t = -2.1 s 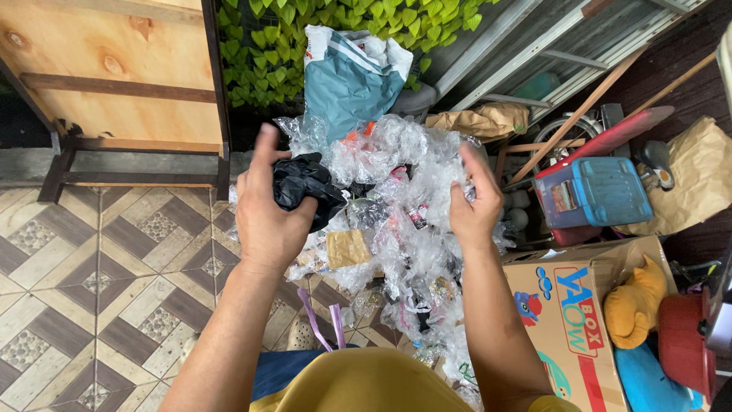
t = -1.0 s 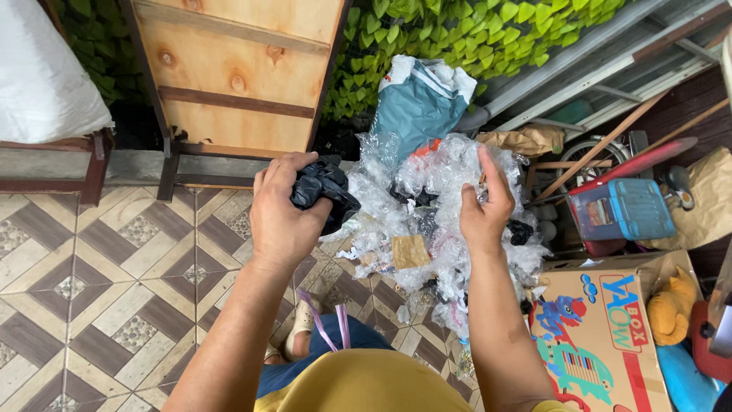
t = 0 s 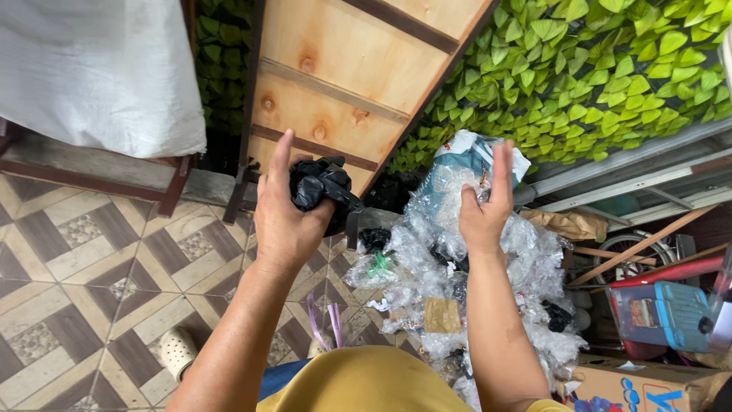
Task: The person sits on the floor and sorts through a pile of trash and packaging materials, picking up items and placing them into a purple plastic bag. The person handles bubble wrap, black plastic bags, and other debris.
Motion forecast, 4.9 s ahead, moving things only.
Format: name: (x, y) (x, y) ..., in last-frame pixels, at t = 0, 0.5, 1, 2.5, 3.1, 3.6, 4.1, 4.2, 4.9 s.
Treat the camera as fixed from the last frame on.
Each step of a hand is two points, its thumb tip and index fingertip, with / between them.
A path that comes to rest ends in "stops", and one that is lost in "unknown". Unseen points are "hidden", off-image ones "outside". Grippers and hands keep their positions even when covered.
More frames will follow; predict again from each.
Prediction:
crumpled matte black plastic bag: (323, 190) (217, 157) (161, 120) (3, 42) outside outside outside outside outside
crumpled clear bubble wrap with printed wrapper: (461, 195) (387, 173) (337, 140) (232, 78) (144, 84) outside (76, 111) (77, 106) (2, 39)
left hand: (328, 205)/(291, 137) (226, 171)/(165, 94) (169, 137)/(124, 65) (13, 63)/outside outside outside outside outside (47, 8)/(60, 3)
right hand: (471, 187)/(497, 149) (403, 170)/(417, 131) (354, 130)/(357, 89) (252, 69)/(253, 7) (153, 70)/outside (6, 72)/outside (81, 99)/(15, 29) (75, 97)/(14, 34) (12, 15)/outside

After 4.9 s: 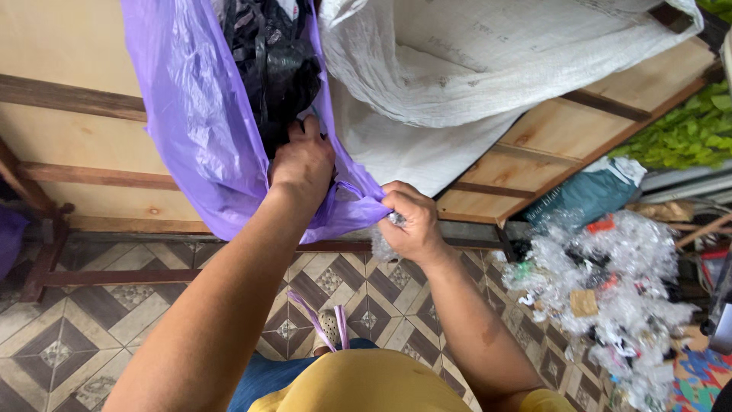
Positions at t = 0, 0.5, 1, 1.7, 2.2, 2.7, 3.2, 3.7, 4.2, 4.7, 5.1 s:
crumpled clear bubble wrap with printed wrapper: (388, 238) (415, 215) (272, 179) hidden hidden hidden hidden hidden hidden hidden hidden
purple plastic bag: (234, 126) (234, 128) (192, 132) (208, 123) (223, 103) (258, 109) (320, 103) hidden hidden hidden hidden
left hand: (322, 160)/(321, 148) (350, 199)/(344, 189) (310, 267)/(293, 257) (257, 209)/(253, 212) (264, 201)/(265, 210) (303, 194)/(285, 184) (442, 270)/(455, 238) (486, 314)/(493, 303) (514, 307)/(521, 297) (562, 283)/(568, 276) (591, 296)/(599, 288)
right hand: (382, 213)/(383, 214) (422, 196)/(428, 169) (281, 145)/(279, 121) (281, 195)/(275, 185) (300, 200)/(302, 189) (391, 256)/(397, 252) (500, 306)/(499, 289) (548, 393)/(555, 386) (591, 411)/(602, 410) outside outside

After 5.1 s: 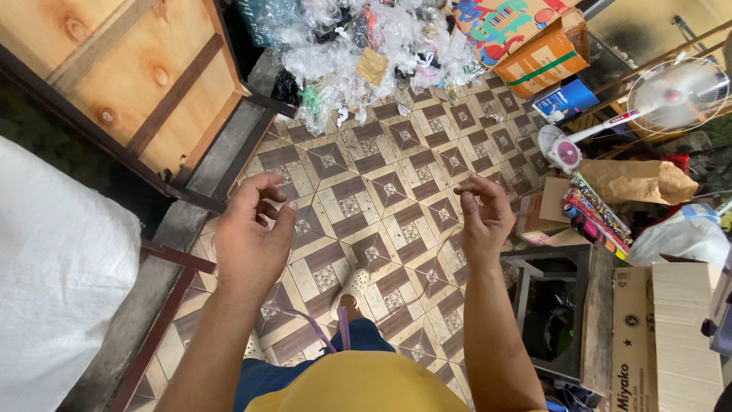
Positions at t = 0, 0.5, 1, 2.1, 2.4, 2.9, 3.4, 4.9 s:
left hand: (291, 205)/(284, 189) (396, 117)/(391, 104) (430, 57)/(426, 45) outside outside outside outside outside
right hand: (464, 193)/(469, 181) (525, 109)/(529, 99) (540, 59)/(546, 47) outside outside outside outside outside

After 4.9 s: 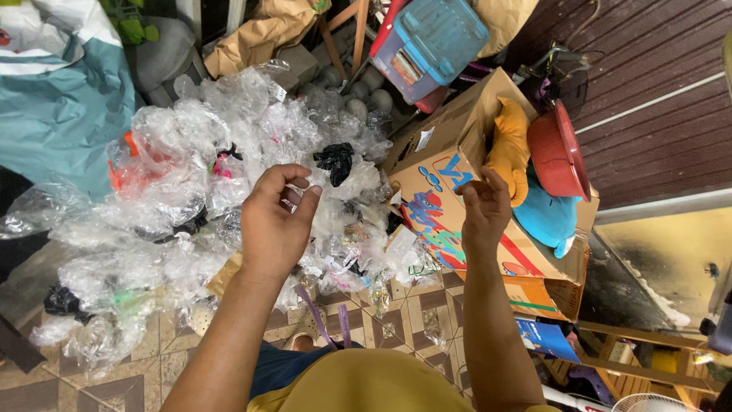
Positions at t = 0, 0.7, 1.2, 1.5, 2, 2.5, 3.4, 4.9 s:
wad of translucent white plastic: (360, 183) (360, 183) (360, 183) (373, 178) (366, 182) (377, 160) (317, 151) (357, 185)
left hand: (318, 190)/(310, 180) (302, 172)/(294, 164) (312, 179)/(306, 176) (318, 180)/(312, 178) (338, 188)/(319, 172) (370, 172)/(360, 150) (330, 180)/(315, 153) (370, 198)/(357, 168)
right hand: (467, 188)/(472, 177) (410, 182)/(411, 171) (361, 207)/(361, 174) (379, 206)/(378, 180) (398, 183)/(397, 179) (377, 197)/(380, 168) (366, 201)/(368, 191) (381, 187)/(364, 171)

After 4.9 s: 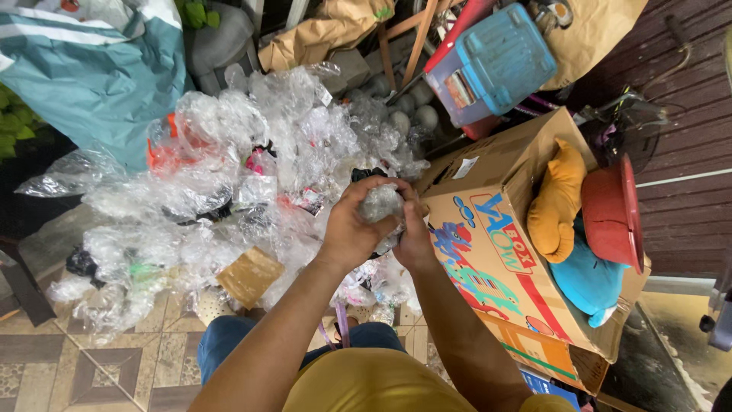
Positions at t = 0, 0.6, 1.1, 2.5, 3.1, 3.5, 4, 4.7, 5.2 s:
wad of translucent white plastic: (381, 206) (350, 222) (360, 238) (110, 390) outside outside outside outside outside
small glossy black plastic bag: (366, 176) (411, 199) (424, 226) (364, 270) (358, 273) (329, 276) (234, 328) (13, 398) outside
left hand: (394, 218)/(385, 180) (366, 235)/(356, 196) (377, 249)/(361, 216) (148, 389)/(22, 376) (152, 407)/outside outside outside outside unknown
right hand: (409, 206)/(392, 184) (426, 205)/(438, 176) (420, 219)/(417, 196) (360, 240)/(354, 218) (352, 249)/(352, 221) (324, 251)/(317, 223) (227, 305)/(223, 264) outside outside

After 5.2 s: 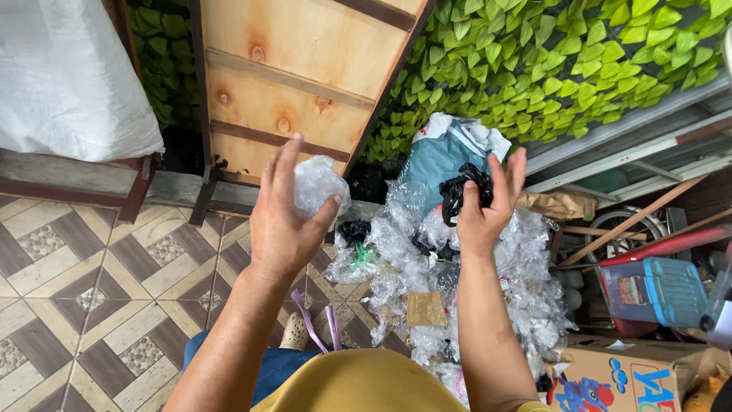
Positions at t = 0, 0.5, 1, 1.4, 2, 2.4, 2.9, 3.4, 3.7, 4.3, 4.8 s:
wad of translucent white plastic: (319, 188) (281, 158) (281, 160) (241, 141) (183, 119) (183, 122) (165, 122) (152, 127) (143, 126) (78, 107) outside
small glossy black plastic bag: (464, 192) (433, 180) (326, 152) (367, 139) (374, 138) (365, 149) (360, 154) (352, 150) (334, 153) (308, 132) (252, 103)
left hand: (335, 202)/(292, 138) (297, 177)/(268, 118) (282, 187)/(291, 133) (254, 152)/(242, 110) (204, 133)/(159, 53) (203, 139)/(155, 55) (187, 139)/(148, 62) (171, 142)/(133, 61) (163, 132)/(127, 62) (96, 110)/(65, 42) (17, 189)/(9, 165)
right hand: (472, 184)/(488, 159) (445, 166)/(450, 146) (361, 141)/(355, 109) (349, 132)/(365, 115) (358, 146)/(412, 109) (362, 152)/(421, 123) (348, 149)/(380, 123) (337, 142)/(381, 111) (321, 148)/(352, 118) (294, 127)/(323, 99) (240, 99)/(269, 67)

